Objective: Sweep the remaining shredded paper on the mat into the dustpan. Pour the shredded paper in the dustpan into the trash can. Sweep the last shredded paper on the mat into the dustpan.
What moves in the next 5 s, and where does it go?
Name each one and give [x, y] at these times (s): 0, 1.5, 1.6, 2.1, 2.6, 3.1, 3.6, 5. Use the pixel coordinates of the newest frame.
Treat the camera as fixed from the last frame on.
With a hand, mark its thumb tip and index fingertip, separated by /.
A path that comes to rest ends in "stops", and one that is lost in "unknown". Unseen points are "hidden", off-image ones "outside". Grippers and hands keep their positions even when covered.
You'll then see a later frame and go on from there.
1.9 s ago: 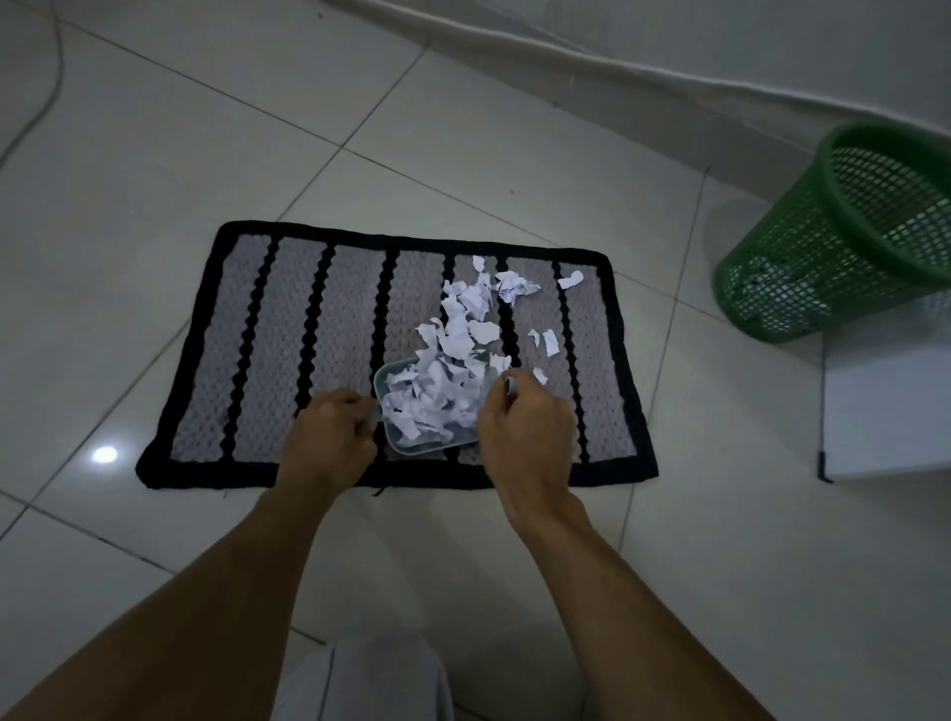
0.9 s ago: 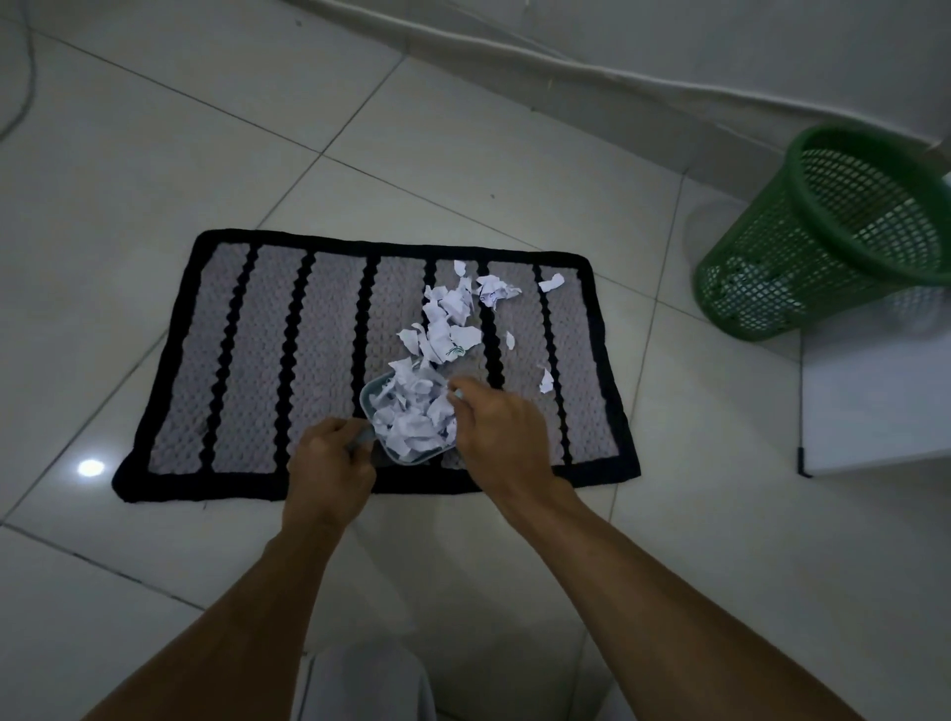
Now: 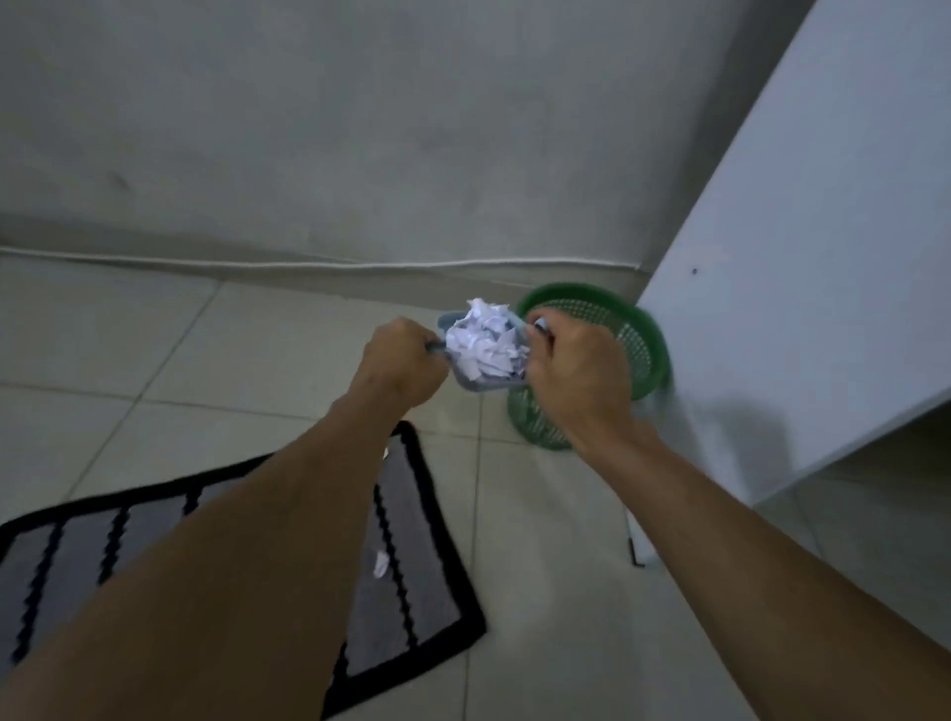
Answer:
small blue dustpan: [481, 352] [185, 526] [166, 571] [169, 619] [198, 607] [201, 611] [199, 621] [217, 631]
small blue hand brush: [529, 327] [309, 455] [281, 465] [246, 520] [228, 554] [209, 576] [234, 591] [354, 549]
bunch of shredded white paper: [269, 535] [269, 535] [269, 535] [254, 560] [235, 587] [211, 609] [209, 619] [237, 623]
left hand: [440, 353]/[438, 363] [111, 579]/[125, 559] [80, 629]/[99, 603] [84, 674]/[107, 652] [126, 657]/[144, 641] [122, 660]/[145, 633] [119, 661]/[148, 637] [138, 677]/[159, 656]
right hand: [531, 322]/[530, 333] [319, 446]/[315, 446] [294, 464]/[289, 459] [274, 512]/[264, 513] [246, 551]/[246, 563] [230, 571]/[221, 589] [235, 585]/[237, 600] [361, 538]/[359, 560]

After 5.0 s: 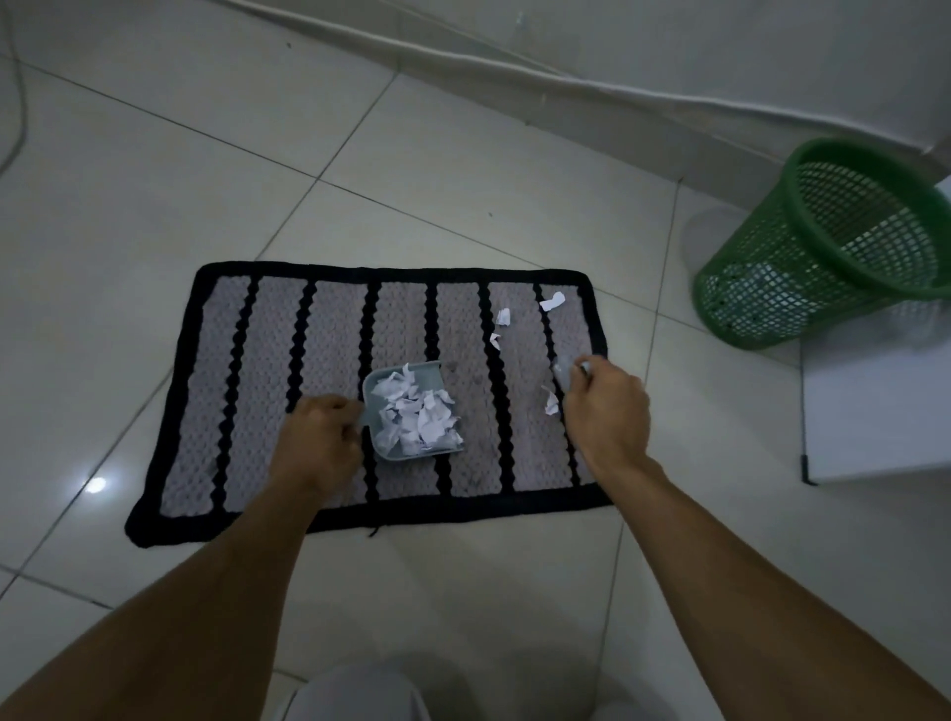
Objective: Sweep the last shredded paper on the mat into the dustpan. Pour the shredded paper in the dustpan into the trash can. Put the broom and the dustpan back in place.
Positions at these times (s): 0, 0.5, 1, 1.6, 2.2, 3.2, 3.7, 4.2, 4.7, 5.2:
small blue dustpan: [407, 412] [409, 416] [407, 415] [457, 373] [466, 367] [606, 252] [919, 164] outside [721, 362] [754, 404]
small blue hand brush: [568, 372] [513, 380] [504, 351] [496, 340] [521, 314] [681, 224] outside outside [841, 337] [770, 411]
bunch of shredded white paper: [416, 413] [419, 419] [413, 418] [457, 380] [461, 375] [568, 276] [796, 227] [759, 291] stops
left hand: [346, 427]/[353, 418] [350, 443]/[360, 427] [349, 444]/[358, 423] [406, 405]/[415, 395] [411, 396]/[424, 385] [542, 261]/[549, 258] [878, 149]/[882, 138] [878, 157]/[887, 139] [667, 370]/[671, 360] [711, 421]/[719, 402]
right hand: [580, 362]/[569, 384] [524, 380]/[514, 397] [522, 345]/[510, 353] [512, 336]/[505, 344] [530, 310]/[531, 327] [707, 212]/[696, 211] outside outside [863, 355]/[865, 331] [779, 420]/[771, 415]

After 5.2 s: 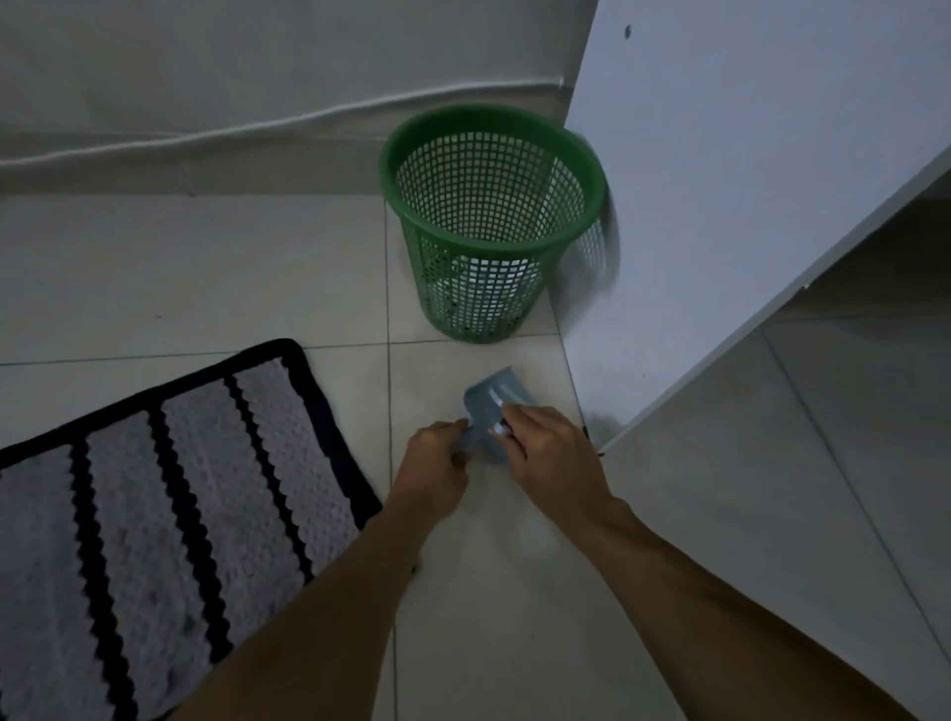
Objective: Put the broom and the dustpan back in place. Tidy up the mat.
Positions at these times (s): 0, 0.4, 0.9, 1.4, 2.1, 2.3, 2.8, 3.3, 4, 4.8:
small blue dustpan: [496, 407] [489, 379] [505, 378] [530, 391] [536, 395] stops
small blue hand brush: [501, 413] [473, 393] [488, 382] [514, 383] [524, 393] stops
gray mat with black stripes: [134, 543] [134, 543] [134, 543] [134, 543] [79, 606] [80, 620] [118, 588] [131, 537] [117, 524] [129, 503]
left hand: [455, 450]/[462, 421] [429, 436]/[431, 430] [435, 432]/[438, 415] [434, 425]/[421, 386] [230, 471]/[180, 435] [185, 475]/[167, 440] [187, 502]/[171, 444] [203, 424]/[170, 366] [210, 411]/[175, 359] [94, 380]/[26, 341]
right hand: [500, 426]/[507, 415] [469, 409]/[481, 405] [483, 419]/[468, 412] [499, 426]/[482, 402] [284, 430]/[295, 402] [190, 458]/[203, 400] [232, 480]/[263, 423] [231, 414]/[273, 360] [233, 403]/[272, 350] [240, 399]/[278, 347]

